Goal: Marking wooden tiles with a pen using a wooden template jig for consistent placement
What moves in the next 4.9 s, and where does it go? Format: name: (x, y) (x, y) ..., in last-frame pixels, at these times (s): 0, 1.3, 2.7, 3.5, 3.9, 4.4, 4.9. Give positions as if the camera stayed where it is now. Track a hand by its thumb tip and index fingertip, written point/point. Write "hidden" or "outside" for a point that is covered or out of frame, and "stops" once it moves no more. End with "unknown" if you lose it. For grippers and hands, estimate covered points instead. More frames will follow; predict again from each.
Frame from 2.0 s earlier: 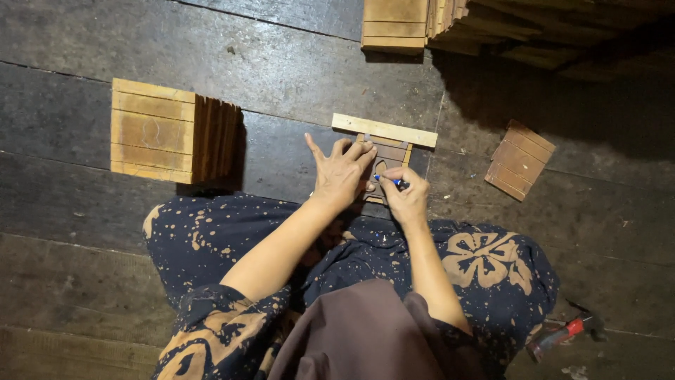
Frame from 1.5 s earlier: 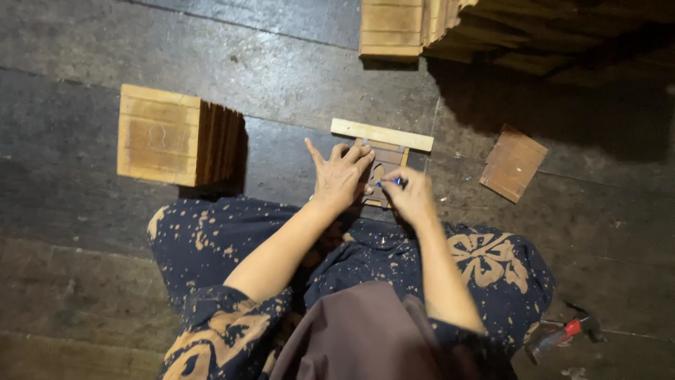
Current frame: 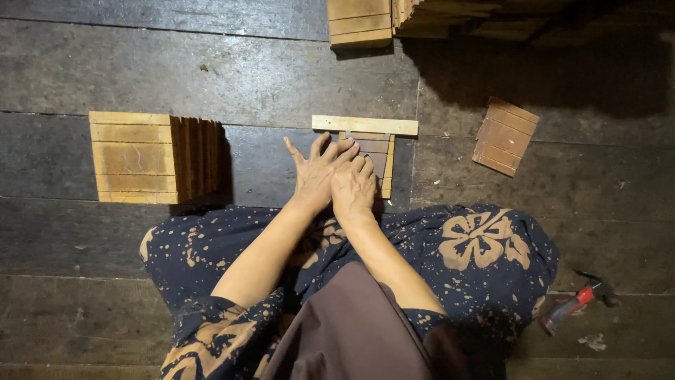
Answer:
blue pen: hidden hidden (395, 201) (367, 204) (354, 206) (368, 202) (390, 207)
left hand: (346, 171)/(356, 151) (348, 174)/(355, 152) (353, 181)/(355, 150) stops
right hand: (348, 167)/(352, 173) (351, 157)/(358, 149) (383, 198)/(381, 195) (351, 217)/(341, 218) (357, 214)/(350, 210) (366, 209)/(360, 208) (363, 201)/(364, 172)

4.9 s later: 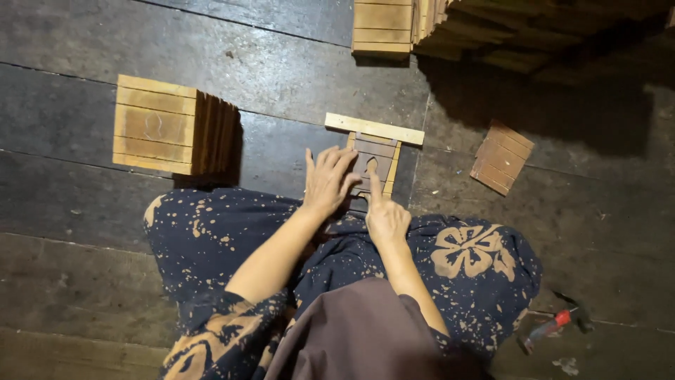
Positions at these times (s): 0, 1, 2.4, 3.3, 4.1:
blue pen: (391, 208) (433, 223) (429, 191) (449, 183) hidden
dark brown cut-out template: (371, 168) (430, 196) (444, 167) (437, 184) (439, 185)
grooved yellow wooden tile: (370, 167) (304, 158) (152, 121) stops
grooved yellow wooden tile: (383, 23) (383, 23) (387, 9) (370, 174) (370, 166)
left hand: (357, 177)/(357, 153) (315, 199)/(295, 141) (373, 68)/outside (354, 209)/(375, 152) (362, 201)/(370, 170)
right hand: (366, 199)/(371, 172) (445, 188)/(450, 180) (425, 186)/(438, 171) (442, 193)/(448, 194) (419, 191)/(463, 181)

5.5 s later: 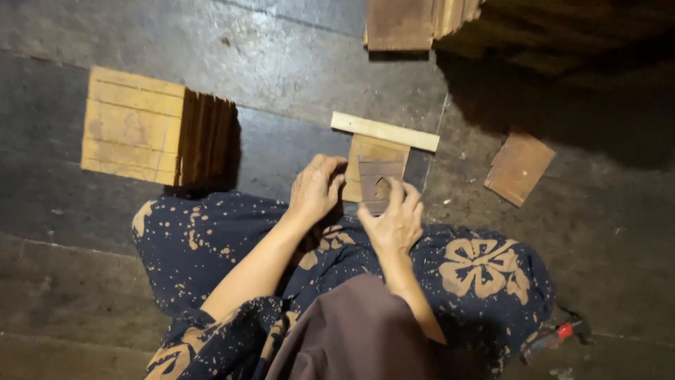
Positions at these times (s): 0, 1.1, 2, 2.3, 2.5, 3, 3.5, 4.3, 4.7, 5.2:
blue pen: hidden hidden hidden hidden hidden hidden hidden (430, 213) (432, 204) (424, 191)
dark brown cut-out template: (381, 185) (439, 181) (439, 181) (439, 181) (440, 184) (418, 184) (381, 178) stops
grooved yellow wooden tile: (372, 169) (368, 192) (380, 172) stops
left hand: (341, 179)/(344, 163) (334, 190)/(331, 179) (339, 183)/(342, 156) (349, 210)/(355, 153) (353, 207)/(363, 161) (355, 210)/(359, 162) (358, 215)/(364, 160) (367, 213)/(368, 164) (370, 203)/(374, 165) (371, 204)/(373, 166)
right hand: (363, 209)/(390, 180) (378, 214)/(391, 173) (372, 209)/(400, 188) (395, 200)/(426, 183) (415, 209)/(453, 189) (398, 207)/(433, 186) (378, 214)/(400, 196) (441, 188)/(419, 185) (473, 190)/(439, 189) (420, 182)/(423, 179)

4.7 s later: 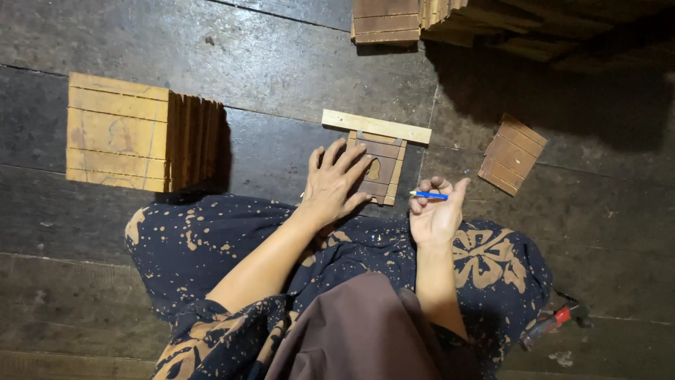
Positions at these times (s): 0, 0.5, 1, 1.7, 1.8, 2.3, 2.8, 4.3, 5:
blue pen: (429, 195) (421, 183) (413, 158) (418, 187) (419, 167) (397, 214) hidden hidden (408, 184)
left hand: (367, 197)/(369, 159) (368, 198)/(368, 160) (366, 199)/(369, 161) (368, 200)/(369, 163) (368, 199)/(370, 162) (367, 196)/(369, 160) (365, 147)/(367, 149) (369, 133)/(379, 93) (370, 148)/(371, 144)
right hand: (469, 180)/(435, 181) (416, 175)/(419, 171) (409, 153)/(411, 147) (411, 183)/(413, 175) (413, 163)/(415, 155) (387, 207)/(387, 205) (355, 209)/(351, 203) (354, 164)/(356, 156) (398, 176)/(397, 173)

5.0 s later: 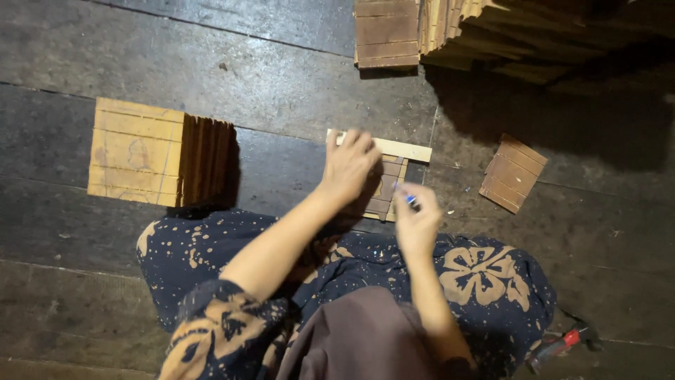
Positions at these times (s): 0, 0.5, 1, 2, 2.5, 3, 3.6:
blue pen: (408, 198) (384, 161) (379, 155) (387, 184) (391, 200) (386, 193) (388, 192)
left hand: (372, 164)/(372, 161) (368, 195)/(370, 174) (370, 194)/(371, 174) (371, 194)/(373, 171) (366, 208)/(370, 173) stops
right hand: (398, 191)/(398, 188) (376, 156)/(379, 152) (375, 155)/(373, 149) (394, 161)/(392, 154) (384, 194)/(388, 193) (380, 188)/(381, 189) (381, 188)/(380, 186)

